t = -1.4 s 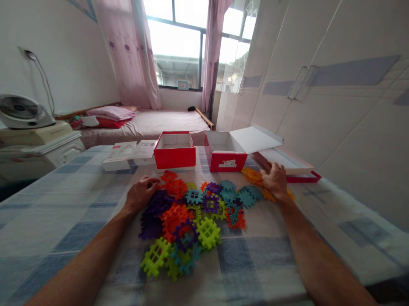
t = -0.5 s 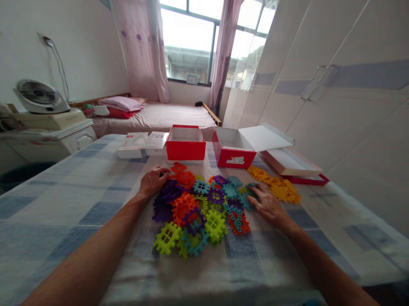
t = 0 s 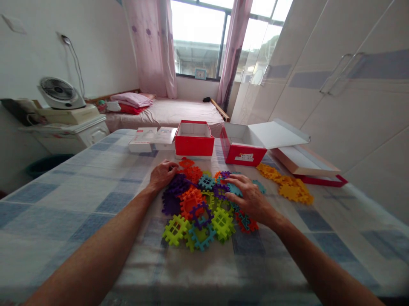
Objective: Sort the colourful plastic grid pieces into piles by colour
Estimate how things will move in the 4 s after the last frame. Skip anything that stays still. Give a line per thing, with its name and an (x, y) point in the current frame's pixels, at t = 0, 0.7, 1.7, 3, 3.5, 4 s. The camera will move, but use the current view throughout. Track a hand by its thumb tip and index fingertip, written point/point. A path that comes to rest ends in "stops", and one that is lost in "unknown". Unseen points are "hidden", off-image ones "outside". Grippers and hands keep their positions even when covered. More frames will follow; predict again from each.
bunch of teal grid pieces: (235, 189) hidden (243, 184) (242, 182) (244, 176) (241, 176)
right hand: (226, 194)/(224, 181) (233, 183)/(230, 171) (259, 190)/(255, 181) (246, 184)/(246, 181) (244, 177)/(243, 175) (242, 182)/(240, 177)

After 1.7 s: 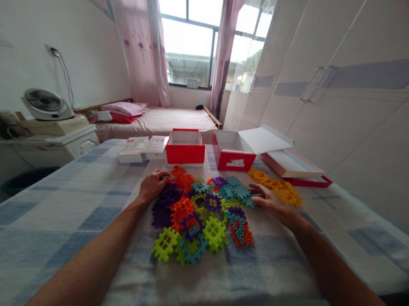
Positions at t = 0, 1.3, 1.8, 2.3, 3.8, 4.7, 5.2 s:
bunch of teal grid pieces: (235, 190) (233, 188) (235, 182) (233, 182) (319, 201) stops
right hand: (250, 195)/(246, 186) (237, 190)/(237, 187) (236, 183)/(234, 180) (233, 187)/(232, 182) (238, 199)/(239, 194) (231, 188)/(231, 179) (227, 196)/(227, 188)

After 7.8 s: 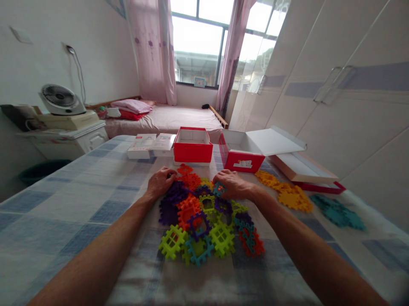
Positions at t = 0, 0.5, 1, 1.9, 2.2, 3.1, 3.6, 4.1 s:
teal window grid piece: (219, 189) (226, 179) (241, 173) (325, 205) hidden hidden hidden hidden
teal triangular grid pieces: (246, 234) (246, 234) (246, 234) (246, 234) (244, 229) (213, 251) (291, 212) hidden
teal square frame piece: (199, 249) (199, 249) (199, 249) (199, 249) (199, 249) (200, 242) (275, 203) hidden
right hand: (224, 197)/(213, 186) (226, 173)/(228, 173) (246, 168)/(246, 166) (323, 200)/(321, 197) (246, 238)/(243, 219) (211, 257)/(205, 252) (281, 212)/(279, 211) unknown

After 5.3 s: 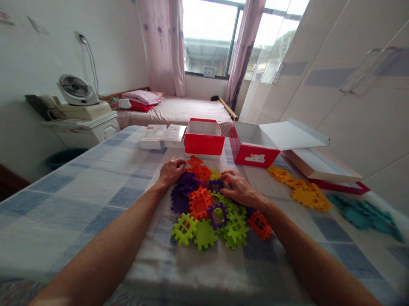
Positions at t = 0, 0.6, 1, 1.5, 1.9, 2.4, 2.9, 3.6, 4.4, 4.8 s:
small teal grid piece: hidden (232, 186) (336, 188) hidden hidden hidden hidden hidden hidden hidden
purple square frame piece: (218, 215) (218, 215) (218, 215) (218, 215) (218, 215) (254, 186) (246, 204) (245, 209) (242, 186) (244, 182)
purple window grid piece: (239, 200) (239, 200) (239, 200) (239, 200) (239, 200) (239, 200) (244, 203) (244, 209) (241, 186) (244, 183)
right hand: (223, 190)/(218, 181) (232, 174)/(228, 178) (340, 187)/(333, 180) (349, 185)/(350, 180) (224, 224)/(221, 200) (247, 184)/(241, 182) (242, 194)/(242, 194) (246, 205)/(241, 202) (236, 188)/(240, 176) (237, 187)/(242, 177)

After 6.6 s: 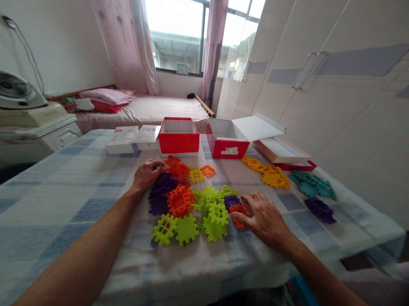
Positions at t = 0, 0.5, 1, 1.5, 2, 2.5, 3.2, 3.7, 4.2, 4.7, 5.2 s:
orange window grid piece: (238, 215) (234, 190) (215, 171) stops
purple grid piece: (231, 202) (224, 187) (222, 174) (166, 182) (165, 174) (165, 167) (246, 173) (299, 205) hidden hidden hidden
bunch of purple grid pieces: (166, 184) (166, 184) (166, 184) (161, 187) (157, 179) (163, 167) (245, 174) (299, 206) (293, 204) stops
purple open grid piece: hidden hidden hidden hidden hidden hidden (184, 183) (184, 183) (184, 183) (184, 183) (171, 186)
left hand: (161, 166)/(164, 166) (160, 165)/(164, 166) (160, 165)/(165, 165) (159, 164)/(162, 162) (152, 164)/(157, 158) (151, 161)/(154, 156) (156, 164)/(157, 159) stops
right hand: (235, 210)/(240, 201) (226, 186)/(225, 182) (212, 157)/(215, 161) (157, 178)/(161, 173) (159, 183)/(157, 176) (167, 172)/(165, 168) (251, 170)/(246, 167) (304, 201)/(305, 196) (276, 207)/(275, 198) (199, 188)/(188, 180) (175, 185)/(165, 183)

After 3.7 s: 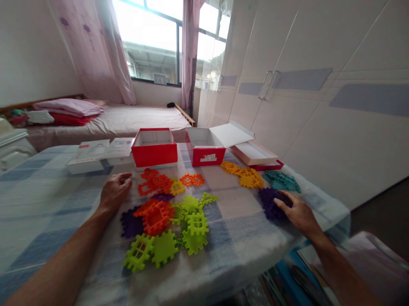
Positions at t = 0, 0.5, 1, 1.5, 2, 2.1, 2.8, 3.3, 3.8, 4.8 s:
purple open grid piece: (162, 197) (162, 197) (162, 197) (146, 202) (132, 218) (130, 218) (137, 220) (134, 222) (173, 183) (278, 204)
purple solid square piece: (132, 223) (132, 223) (132, 223) (132, 223) (132, 223) (132, 223) (136, 225) (133, 226) (172, 184) (278, 205)
right hand: (276, 198)/(277, 193) (252, 208)/(251, 199) (178, 200)/(166, 193) (151, 200)/(139, 200) (138, 212)/(132, 213) (135, 218)/(130, 215) (137, 217)/(134, 213) (140, 226)/(136, 215) (180, 182)/(176, 174) (211, 191)/(207, 179)

